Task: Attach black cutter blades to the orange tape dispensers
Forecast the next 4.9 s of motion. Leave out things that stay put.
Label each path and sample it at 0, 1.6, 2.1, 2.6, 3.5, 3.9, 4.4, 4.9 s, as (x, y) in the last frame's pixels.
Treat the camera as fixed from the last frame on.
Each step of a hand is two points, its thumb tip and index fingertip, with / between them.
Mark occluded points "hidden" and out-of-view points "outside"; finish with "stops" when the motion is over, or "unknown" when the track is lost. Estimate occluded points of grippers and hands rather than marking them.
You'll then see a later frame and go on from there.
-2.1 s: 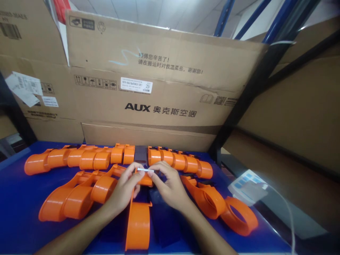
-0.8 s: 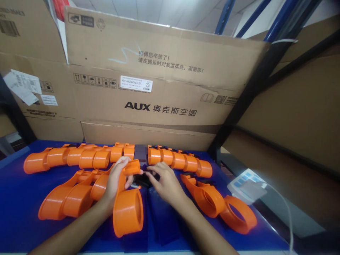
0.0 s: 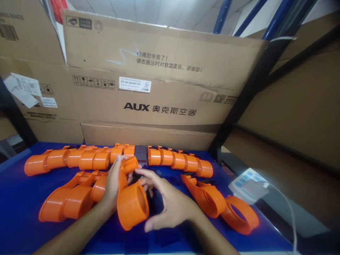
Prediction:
orange tape dispenser: (131, 198) hidden (37, 201) stops
orange tape dispenser: (57, 158) (57, 158) (56, 157) (81, 168) (142, 195) (153, 200) (139, 198) (139, 200)
silver metal blade: hidden hidden hidden hidden (151, 154) (155, 155) (143, 155) (141, 156)
black cutter piece: hidden hidden hidden hidden (151, 158) (155, 159) (143, 159) (144, 160)
blue plastic flap: hidden hidden hidden hidden hidden (157, 168) (148, 166) (148, 168)
right hand: (144, 225)/(137, 172) (154, 176)/(147, 163) (156, 174)/(149, 164) (156, 175)/(149, 164) (152, 170)/(157, 147) (155, 170)/(157, 146) (147, 171)/(148, 170) (150, 176)/(150, 180)

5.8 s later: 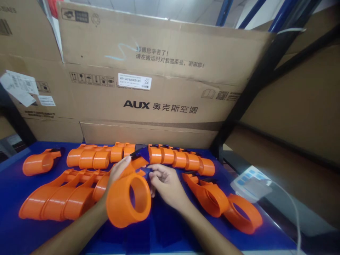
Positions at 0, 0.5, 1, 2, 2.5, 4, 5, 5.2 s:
orange tape dispenser: hidden hidden (121, 194) (145, 212) (139, 210) (141, 216) (133, 214) (133, 213)
black cutter piece: hidden hidden (130, 152) (142, 167) (140, 165) (141, 170) (139, 168) (139, 167)
blue plastic flap: hidden hidden (137, 154) (150, 171) (148, 170) (149, 176) (169, 169) hidden
right hand: (148, 173)/(146, 172) (147, 177)/(146, 172) (149, 174)/(147, 177) (152, 174)/(148, 162) (151, 176)/(147, 160) (153, 178)/(150, 165) (166, 168)/(165, 166) (163, 170)/(163, 168)

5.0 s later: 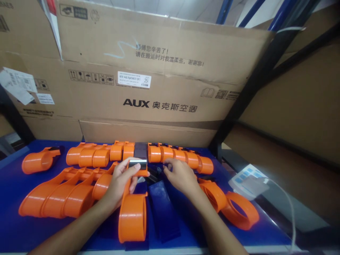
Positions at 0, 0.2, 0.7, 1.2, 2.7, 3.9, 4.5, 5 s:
orange tape dispenser: (133, 210) (133, 210) (136, 211) (137, 206) (140, 215) (136, 208) (133, 209) (133, 208)
silver metal blade: (138, 161) (138, 161) (139, 163) (135, 160) (146, 168) (152, 162) hidden hidden
black cutter piece: (138, 166) (139, 165) (143, 167) (148, 165) hidden hidden hidden hidden
left hand: (140, 163)/(141, 165) (141, 163)/(141, 166) (144, 164)/(145, 165) (140, 160)/(142, 165) (148, 170)/(145, 169) (141, 164)/(139, 163) (136, 163)/(135, 161) (137, 162)/(136, 161)
right hand: (166, 166)/(164, 165) (163, 168)/(162, 166) (158, 165)/(154, 159) (154, 169)/(151, 163) (150, 169)/(147, 166) (156, 162)/(155, 164) (147, 175)/(144, 177) (150, 174)/(146, 176)

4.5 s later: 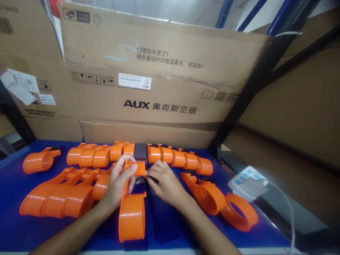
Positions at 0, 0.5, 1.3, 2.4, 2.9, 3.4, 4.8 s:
orange tape dispenser: (132, 209) (132, 208) (145, 194) (61, 155) (58, 155) stops
orange tape dispenser: (39, 161) (39, 161) (39, 161) (39, 161) (42, 156) (47, 124) (142, 198)
black cutter piece: hidden hidden hidden hidden hidden (69, 107) (144, 158)
blue plastic flap: hidden hidden hidden hidden hidden (77, 112) (149, 165)
left hand: (136, 164)/(135, 162) (137, 163)/(136, 162) (150, 223)/(153, 173) (67, 162)/(78, 140) (55, 155)/(51, 150) (64, 134)/(56, 118) (142, 162)/(141, 150)
right hand: (147, 176)/(144, 178) (150, 174)/(145, 176) (163, 158)/(162, 161) (158, 163)/(153, 169) (156, 164)/(152, 171) (155, 165)/(151, 172) (149, 169)/(146, 170)

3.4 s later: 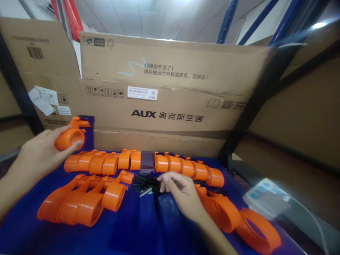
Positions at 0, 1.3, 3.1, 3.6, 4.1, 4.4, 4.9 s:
orange tape dispenser: (71, 136) (153, 208) hidden hidden (122, 189) (123, 190) (149, 210)
black cutter piece: (84, 118) (152, 167) hidden hidden (136, 159) (137, 159) (150, 170)
blue plastic flap: (90, 123) (157, 175) hidden hidden (143, 159) (144, 160) (155, 176)
left hand: (78, 143)/(72, 128) (150, 171)/(148, 159) unknown
right hand: (163, 175)/(159, 182) (157, 179)/(153, 179) (153, 188)/(151, 179) (150, 191)/(148, 193) (152, 190)/(149, 192) (152, 184)/(151, 187) (157, 180)/(157, 166)

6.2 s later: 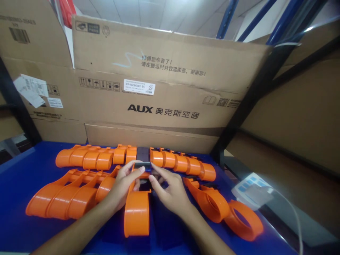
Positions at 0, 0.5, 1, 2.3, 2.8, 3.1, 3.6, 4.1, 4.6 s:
orange tape dispenser: (137, 207) (143, 207) (138, 210) (136, 213) (137, 214) (140, 213) (137, 205) stops
black cutter piece: (143, 166) (143, 167) (142, 167) (140, 169) (142, 170) (144, 171) (157, 165) (156, 174) (155, 176)
blue plastic flap: (149, 171) (149, 170) (149, 171) (167, 173) hidden hidden hidden hidden hidden
right hand: (152, 177)/(149, 163) (155, 178)/(150, 162) (154, 179)/(150, 166) (166, 172)/(165, 174) (166, 168)/(164, 168) (155, 178)/(150, 167) (162, 168)/(160, 164) (157, 175)/(155, 171) (159, 177)/(157, 175)

